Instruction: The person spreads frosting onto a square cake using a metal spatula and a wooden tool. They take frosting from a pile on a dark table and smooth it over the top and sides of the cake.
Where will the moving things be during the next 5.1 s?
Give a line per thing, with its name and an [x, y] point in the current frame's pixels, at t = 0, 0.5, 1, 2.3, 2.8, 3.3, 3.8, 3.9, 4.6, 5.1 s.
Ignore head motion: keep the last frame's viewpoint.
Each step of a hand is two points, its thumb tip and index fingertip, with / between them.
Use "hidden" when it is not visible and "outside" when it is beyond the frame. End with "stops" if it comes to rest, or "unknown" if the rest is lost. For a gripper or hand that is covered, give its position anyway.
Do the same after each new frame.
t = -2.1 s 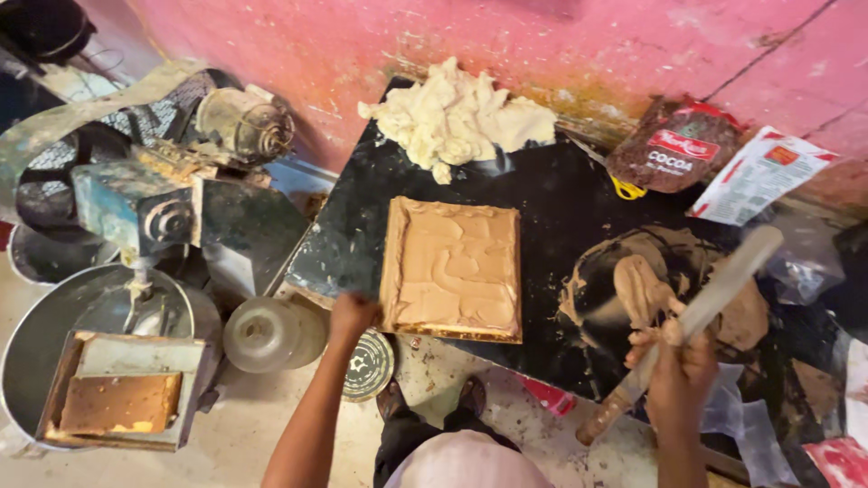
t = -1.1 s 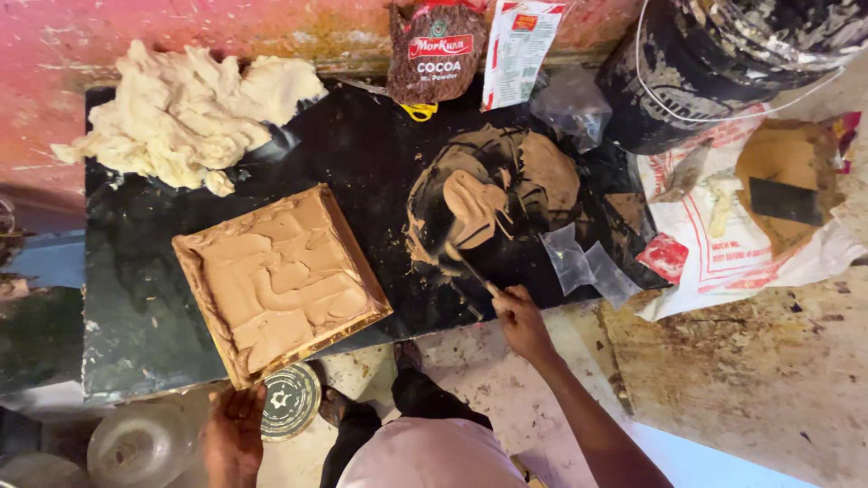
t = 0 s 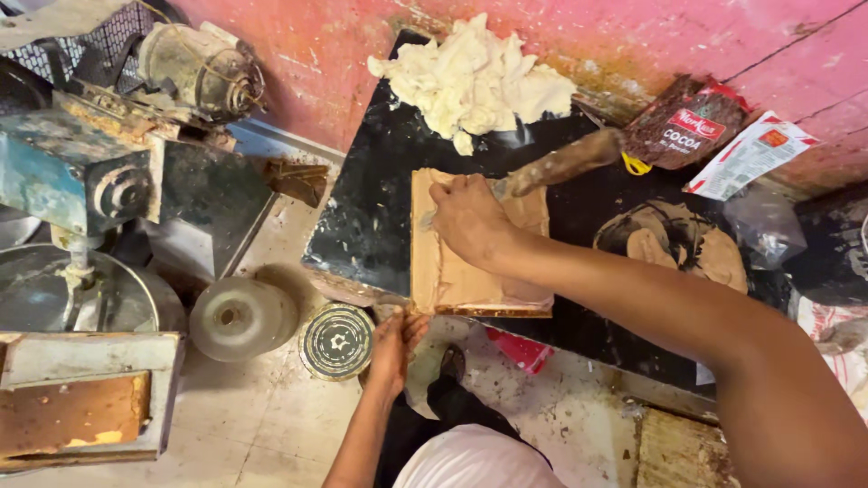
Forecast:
long metal spatula with wooden handle: [515, 184] [502, 176] [511, 214] [583, 334] [510, 232] [507, 207] [491, 237] [486, 242] [678, 320] [687, 367]
square chocolate-frosted cake on a board: [481, 244] [481, 244] [481, 244] [481, 244] [481, 244] [481, 244] [481, 244] [481, 244] [458, 254] [467, 257]
left hand: [397, 311]/[413, 313] [397, 308]/[412, 312] [397, 305]/[413, 313] [386, 310]/[402, 307] [393, 304]/[408, 304] [394, 307]/[412, 308] [383, 320]/[401, 314] [379, 328]/[398, 320] [384, 323]/[397, 319] [401, 310]/[397, 307]
right hand: [455, 221]/[460, 219] [452, 218]/[458, 217] [462, 251]/[464, 247] [584, 348]/[576, 336] [455, 273]/[458, 267] [450, 246]/[453, 243] [447, 301]/[452, 291] [450, 305]/[455, 294] [605, 350]/[602, 345] [674, 372]/[682, 355]

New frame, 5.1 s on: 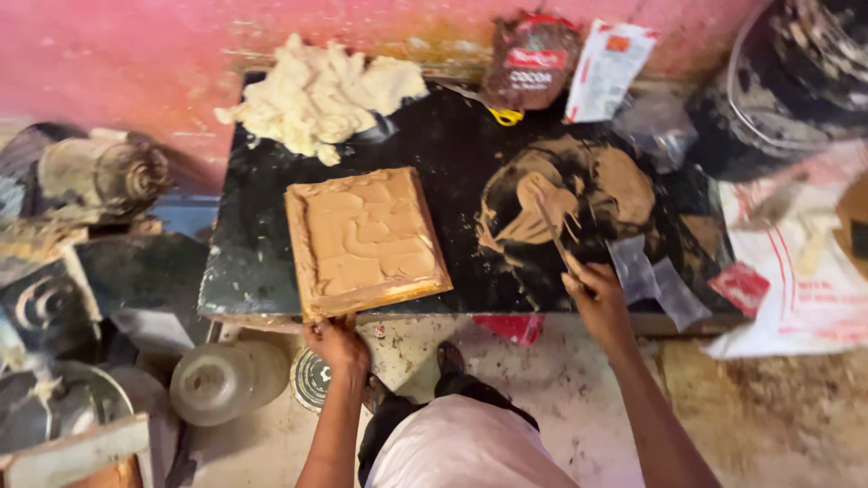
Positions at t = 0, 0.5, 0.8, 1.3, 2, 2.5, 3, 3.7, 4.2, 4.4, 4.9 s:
long metal spatula with wooden handle: [576, 271] [630, 332] [620, 330] [611, 244] [444, 249] [291, 188] [292, 175] [339, 216] [534, 271] [576, 254] [533, 270]
square chocolate-frosted cake on a board: [366, 241] [370, 268] [370, 260] [369, 265] [346, 263] [352, 255] [345, 258] [350, 254] [366, 246] [368, 235] [355, 229]
left hand: [319, 310]/[316, 309] [304, 336]/[298, 324] [360, 341]/[332, 330] [341, 343]/[318, 324] [326, 339]/[315, 323] [325, 327]/[328, 318] [319, 325]/[320, 313] [323, 326]/[324, 312] [324, 328]/[317, 308] [318, 323]/[309, 313] [317, 332]/[320, 322]
right hand: [566, 279]/[571, 261] [620, 319]/[626, 310] [613, 341]/[619, 320] [606, 241]/[605, 226] [441, 254]/[428, 254] [267, 246]/[278, 244] [270, 235]/[279, 230] [309, 266]/[308, 260] [521, 269]/[519, 263] [564, 251]/[564, 242] [524, 269]/[509, 263]

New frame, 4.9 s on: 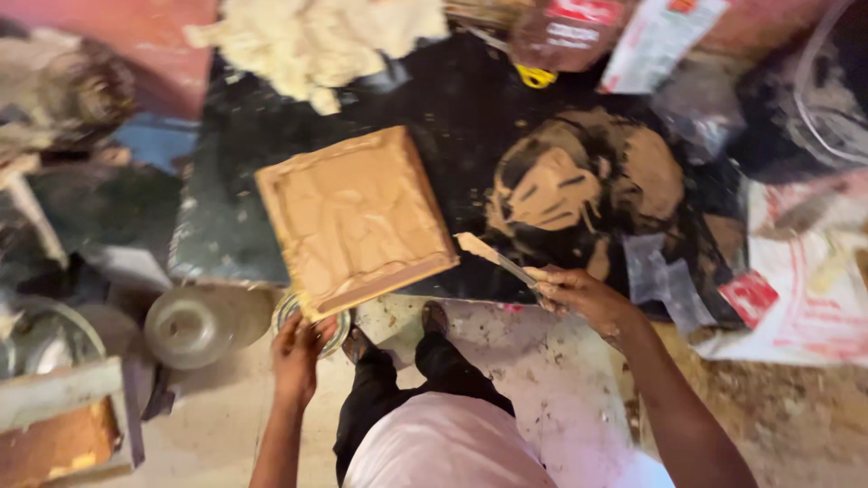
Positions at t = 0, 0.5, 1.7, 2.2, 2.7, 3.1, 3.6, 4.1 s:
long metal spatula with wooden handle: [549, 289] [384, 187] [494, 298] [614, 247] [464, 267] [359, 196] [338, 176] [394, 250]
square chocolate-frosted cake on a board: [357, 220] [370, 224] [376, 224] [373, 225] [370, 222] [366, 211] [364, 208] [376, 210]
left hand: [306, 323]/[311, 310] [307, 315]/[316, 305] [311, 316]/[319, 304] [312, 317]/[320, 307] [301, 310]/[310, 298] [299, 303]/[308, 295] [299, 301]/[308, 292] [307, 301]/[315, 292]
right hand: [540, 287]/[523, 275] [322, 244]/[322, 241] [485, 291]/[473, 276] [601, 243]/[601, 224] [439, 281]/[420, 269] [302, 243]/[305, 237] [298, 232]/[298, 221] [335, 279]/[324, 273]

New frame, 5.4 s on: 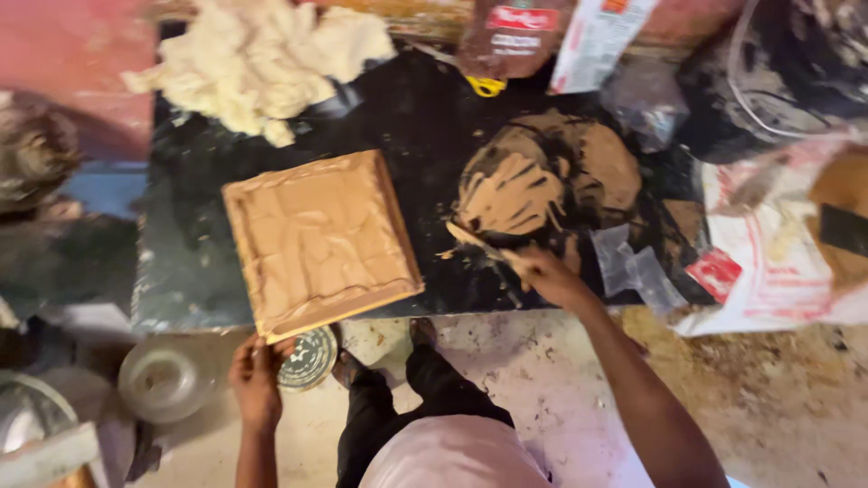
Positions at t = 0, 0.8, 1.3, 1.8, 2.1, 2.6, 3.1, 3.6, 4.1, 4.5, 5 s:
long metal spatula with wooden handle: [522, 264] [307, 269] [310, 271] [347, 272] [466, 253] [591, 373] [543, 329] [557, 274] [581, 251] [574, 262] [559, 265]
square chocolate-frosted cake on a board: [323, 243] [302, 248] [304, 249] [306, 246] [336, 251] [355, 253] stops
left hand: [261, 343]/[268, 333] [267, 342]/[277, 331] [271, 338]/[280, 326] [265, 341]/[275, 329] [277, 347]/[290, 340] [299, 339]/[316, 337] [328, 352]/[339, 351] [328, 366]/[336, 359] [386, 376]/[395, 362] [335, 371]/[336, 363] [436, 347]/[449, 328]
right hand: [511, 267]/[504, 259] [260, 332]/[262, 320] [263, 323]/[268, 313] [287, 313]/[276, 306] [466, 270]/[454, 260] [581, 392]/[603, 359] [556, 334]/[562, 316] [553, 265]/[549, 262] [570, 268]/[573, 237] [563, 253]/[568, 239] [556, 284]/[557, 250]

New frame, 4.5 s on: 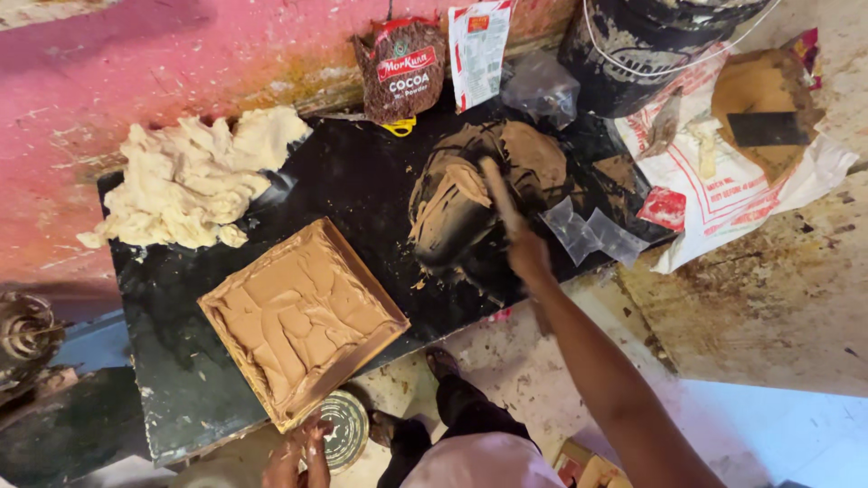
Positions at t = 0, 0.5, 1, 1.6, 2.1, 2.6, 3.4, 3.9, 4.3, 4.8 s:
long metal spatula with wooden handle: [518, 241] [494, 252] [550, 204] [514, 242] [515, 258] [542, 280] [507, 271] [530, 243] [475, 266] [516, 233]
left hand: [319, 424]/[316, 417] [392, 367]/[396, 347] [392, 378]/[393, 362] [368, 387]/[369, 371] [368, 403]/[371, 391] [431, 365]/[434, 350] [292, 408]/[270, 397] [222, 468]/outside [223, 466]/outside [352, 356]/[311, 351]
right hand: [505, 237]/[505, 224] [498, 269]/[487, 239] [543, 200]/[554, 178] [510, 252]/[507, 237] [514, 260]/[503, 247] [523, 267]/[510, 256] [510, 277]/[502, 258] [524, 239]/[525, 220] [478, 272]/[467, 252] [521, 248]/[505, 223]

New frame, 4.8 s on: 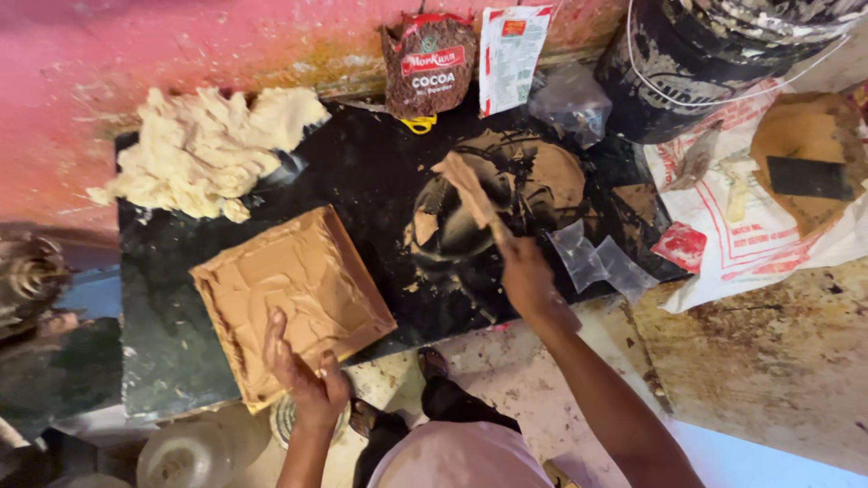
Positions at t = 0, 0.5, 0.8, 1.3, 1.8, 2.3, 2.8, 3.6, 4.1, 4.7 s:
long metal spatula with wooden handle: [509, 244] [478, 234] [468, 319] [525, 269] [455, 241] [436, 279] [397, 294] [508, 278] [479, 284] [271, 312]
square chocolate-frosted cake on a board: [292, 305] [292, 305] [292, 305] [292, 305] [292, 305] [292, 305] [292, 305] [292, 305] [273, 301] [258, 297]
left hand: [320, 349]/[276, 339] [287, 409]/[234, 399] [282, 397]/[228, 381] [383, 346]/[369, 313] [447, 334]/[448, 316] [408, 370]/[409, 362] [398, 378]/[398, 360] [220, 433]/[238, 414] [231, 414]/[242, 408] [225, 408]/[240, 399]
right hand: [512, 259]/[499, 232] [480, 247]/[478, 220] [468, 321]/[459, 300] [517, 278]/[515, 243] [450, 264]/[439, 257] [471, 192]/[470, 183] [463, 251]/[461, 230] [512, 293]/[506, 275] [483, 292]/[471, 279] [215, 371]/[212, 364]

